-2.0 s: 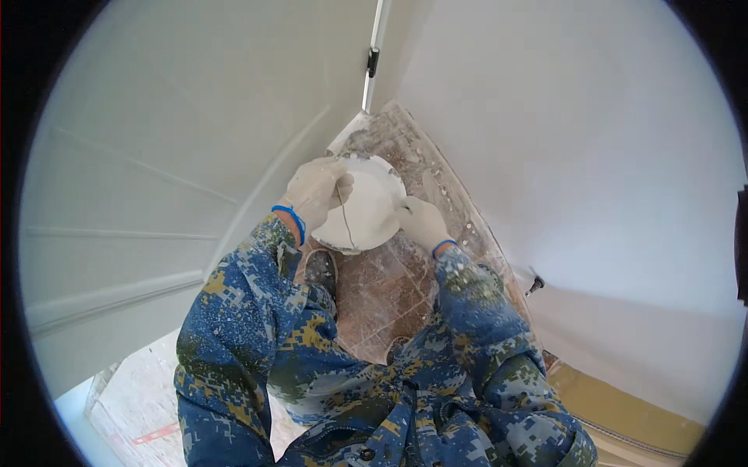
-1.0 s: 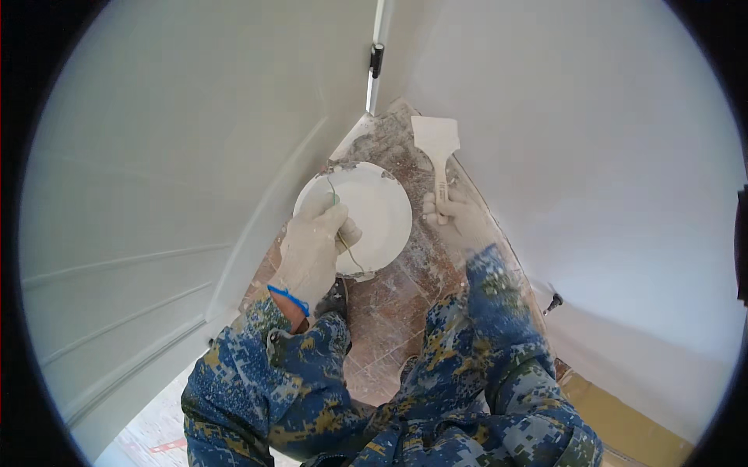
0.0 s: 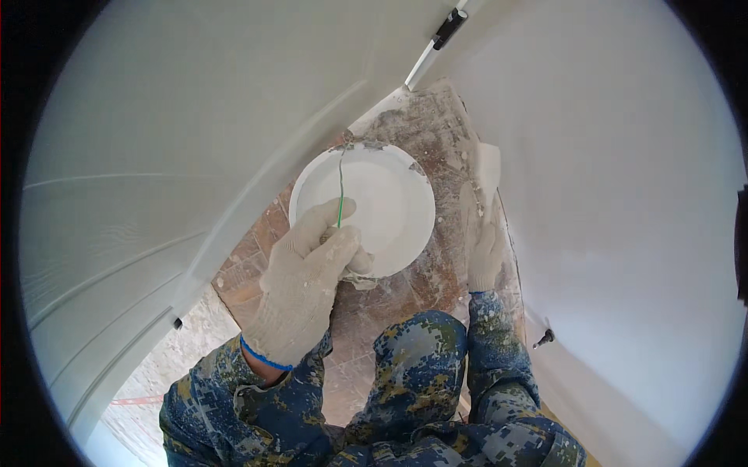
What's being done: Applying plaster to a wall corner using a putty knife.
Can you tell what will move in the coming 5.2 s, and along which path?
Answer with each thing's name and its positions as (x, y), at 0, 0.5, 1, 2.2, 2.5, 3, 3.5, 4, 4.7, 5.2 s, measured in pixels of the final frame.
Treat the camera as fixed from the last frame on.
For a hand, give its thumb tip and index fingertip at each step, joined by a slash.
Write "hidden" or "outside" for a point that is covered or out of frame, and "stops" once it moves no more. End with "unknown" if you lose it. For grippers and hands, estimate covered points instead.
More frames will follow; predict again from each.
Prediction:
white bucket with wire handle: (362, 210) (361, 208) (339, 206) (347, 194) (357, 193) (373, 228) (409, 189) (426, 262) (471, 206) (343, 293)
wide flat white-coated brush: (487, 190) (478, 125) (474, 106) (455, 98) (468, 99) (490, 155) (520, 162) (510, 137) (533, 107) (560, 169)
left hand: (351, 233)/(356, 214) (341, 233)/(343, 215) (322, 233)/(325, 215) (329, 223)/(329, 205) (334, 220)/(333, 203) (355, 249)/(352, 223) (390, 195)/(375, 181) (389, 287)/(376, 247) (461, 238)/(438, 211) (344, 326)/(339, 282)
right hand: (492, 223)/(496, 208) (472, 156)/(475, 152) (457, 128)/(466, 122) (442, 119)/(452, 107) (453, 121)/(463, 113) (480, 187)/(493, 167) (504, 178)/(516, 167) (502, 162)/(500, 153) (537, 105)/(540, 111) (564, 181)/(551, 177)

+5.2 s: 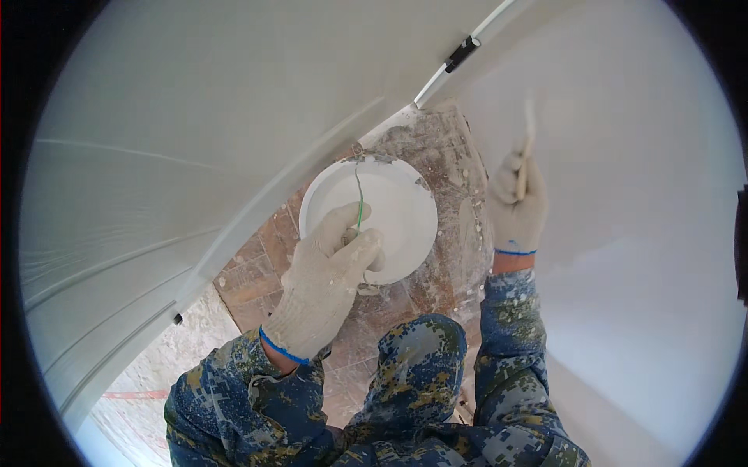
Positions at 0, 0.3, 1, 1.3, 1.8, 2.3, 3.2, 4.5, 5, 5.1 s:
white bucket with wire handle: (368, 219) (389, 182) (457, 178) (483, 201) (522, 346) (486, 336) (493, 342) (391, 266) (371, 256) (379, 259)
wide flat white-coated brush: (528, 146) (461, 143) (496, 140) (539, 152) (560, 312) (491, 304) (524, 338) (477, 208) (478, 225) (494, 276)
left hand: (370, 238)/(363, 218) (391, 192)/(383, 181) (436, 172)/(421, 166) (462, 186)/(438, 174) (523, 306)/(518, 316) (473, 296)/(469, 298) (490, 307)/(483, 307) (372, 254)/(377, 247) (361, 245)/(367, 241) (375, 250)/(382, 247)
right hand: (532, 155)/(522, 152) (481, 147)/(481, 150) (495, 143)/(489, 142) (531, 148)/(530, 152) (559, 344)/(547, 336) (513, 309)/(516, 308) (531, 368)/(529, 362) (447, 228)/(449, 226) (461, 247)/(469, 240) (473, 294)/(477, 292)

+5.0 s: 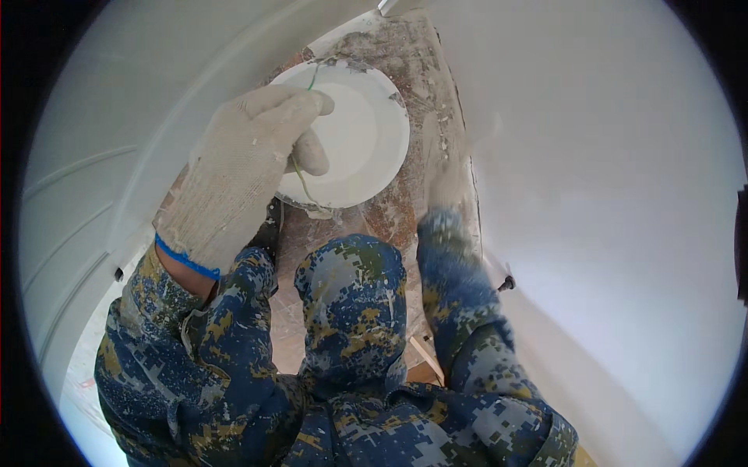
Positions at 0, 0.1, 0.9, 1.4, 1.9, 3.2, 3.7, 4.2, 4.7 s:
white bucket with wire handle: (335, 134) (350, 142) (401, 169) (442, 151) (514, 225) (526, 376) (497, 349) (535, 370) (539, 367)
wide flat white-coated brush: (470, 142) (481, 208) (502, 261) (510, 84) (555, 238) (511, 322) (481, 323) (509, 353) (536, 332)
left hand: (319, 105)/(329, 112) (345, 119)/(354, 125) (382, 126)/(379, 131) (417, 107)/(401, 121) (524, 175)/(505, 176) (551, 367)/(545, 354) (526, 345)/(521, 329) (561, 356)/(554, 349) (564, 359)/(557, 351)
right hand: (446, 166)/(455, 160) (454, 228)/(459, 225) (474, 254)/(482, 247) (490, 99)/(488, 93) (531, 249)/(530, 244) (514, 338)/(516, 330) (493, 343)/(493, 336) (510, 374)/(513, 367) (521, 337)/(519, 338)

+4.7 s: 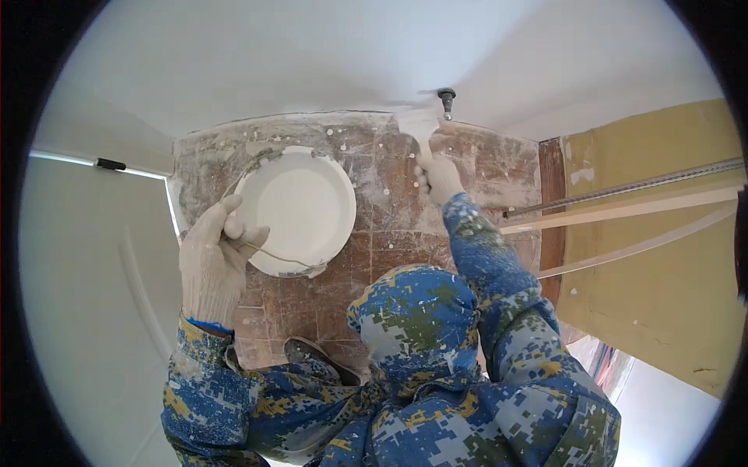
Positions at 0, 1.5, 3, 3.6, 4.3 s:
white bucket with wire handle: (293, 212) (342, 199) (329, 207) (320, 214) (329, 214)
wide flat white-coated brush: (421, 133) (459, 104) (483, 144) (488, 125) (483, 137)
left hand: (221, 204)/(236, 200) (263, 189)/(278, 188) (261, 198)/(275, 196) (253, 206)/(269, 202) (261, 207)/(276, 203)
right hand: (418, 159)/(418, 163) (478, 128)/(467, 135) (485, 168)/(481, 166) (485, 155)/(491, 153) (477, 160)/(480, 161)

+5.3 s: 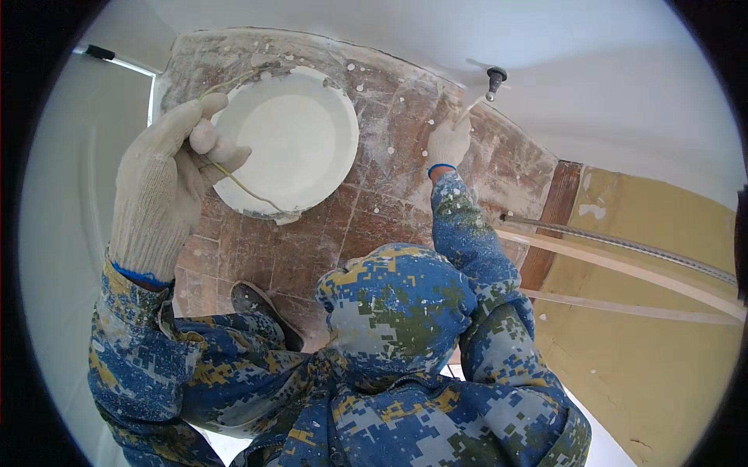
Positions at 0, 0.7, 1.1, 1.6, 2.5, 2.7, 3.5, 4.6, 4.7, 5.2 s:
white bucket with wire handle: (283, 141) (299, 136) (326, 135) (257, 147) (373, 157) (347, 135) (456, 88) (463, 71) (480, 77) (474, 68)
wide flat white-coated brush: (472, 105) (409, 73) (476, 105) (533, 158) (396, 150) (422, 150) (562, 129) (588, 154) (587, 156) (519, 98)
left hand: (190, 105)/(222, 104) (203, 94)/(234, 94) (226, 92)/(250, 96) (180, 104)/(209, 106) (226, 28)/(281, 40) (235, 27)/(277, 38) outside/(392, 15) outside/(402, 6) outside/(425, 10) outside/(413, 4)
right hand: (451, 120)/(460, 113) (407, 108)/(412, 91) (467, 128)/(472, 117) (518, 174)/(512, 167) (419, 158)/(424, 153) (467, 183)/(465, 170) (561, 151)/(564, 149) (568, 164)/(562, 164) (566, 161)/(564, 161) (506, 122)/(504, 122)

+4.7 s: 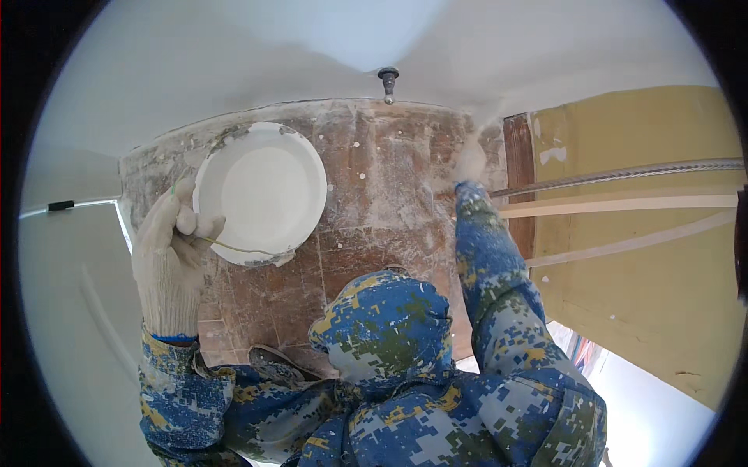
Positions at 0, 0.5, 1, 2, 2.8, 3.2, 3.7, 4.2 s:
white bucket with wire handle: (259, 194) (252, 190) (289, 169) (310, 157) (301, 158) (283, 158) (284, 168) (288, 170)
wide flat white-coated brush: (482, 124) (379, 114) (483, 121) (494, 118) (480, 115) (414, 100) (365, 124) (465, 113)
left hand: (172, 192)/(193, 180) (158, 197)/(183, 184) (194, 167)/(211, 161) (216, 149)/(228, 149) (218, 147)/(234, 144) (194, 157)/(212, 152) (188, 172)/(205, 165) (191, 172)/(211, 167)
right hand: (462, 140)/(460, 142) (376, 145)/(376, 144) (465, 133)/(464, 135) (478, 129)/(475, 134) (474, 127)/(477, 134) (406, 126)/(407, 129) (378, 150)/(378, 149) (453, 136)/(451, 140)

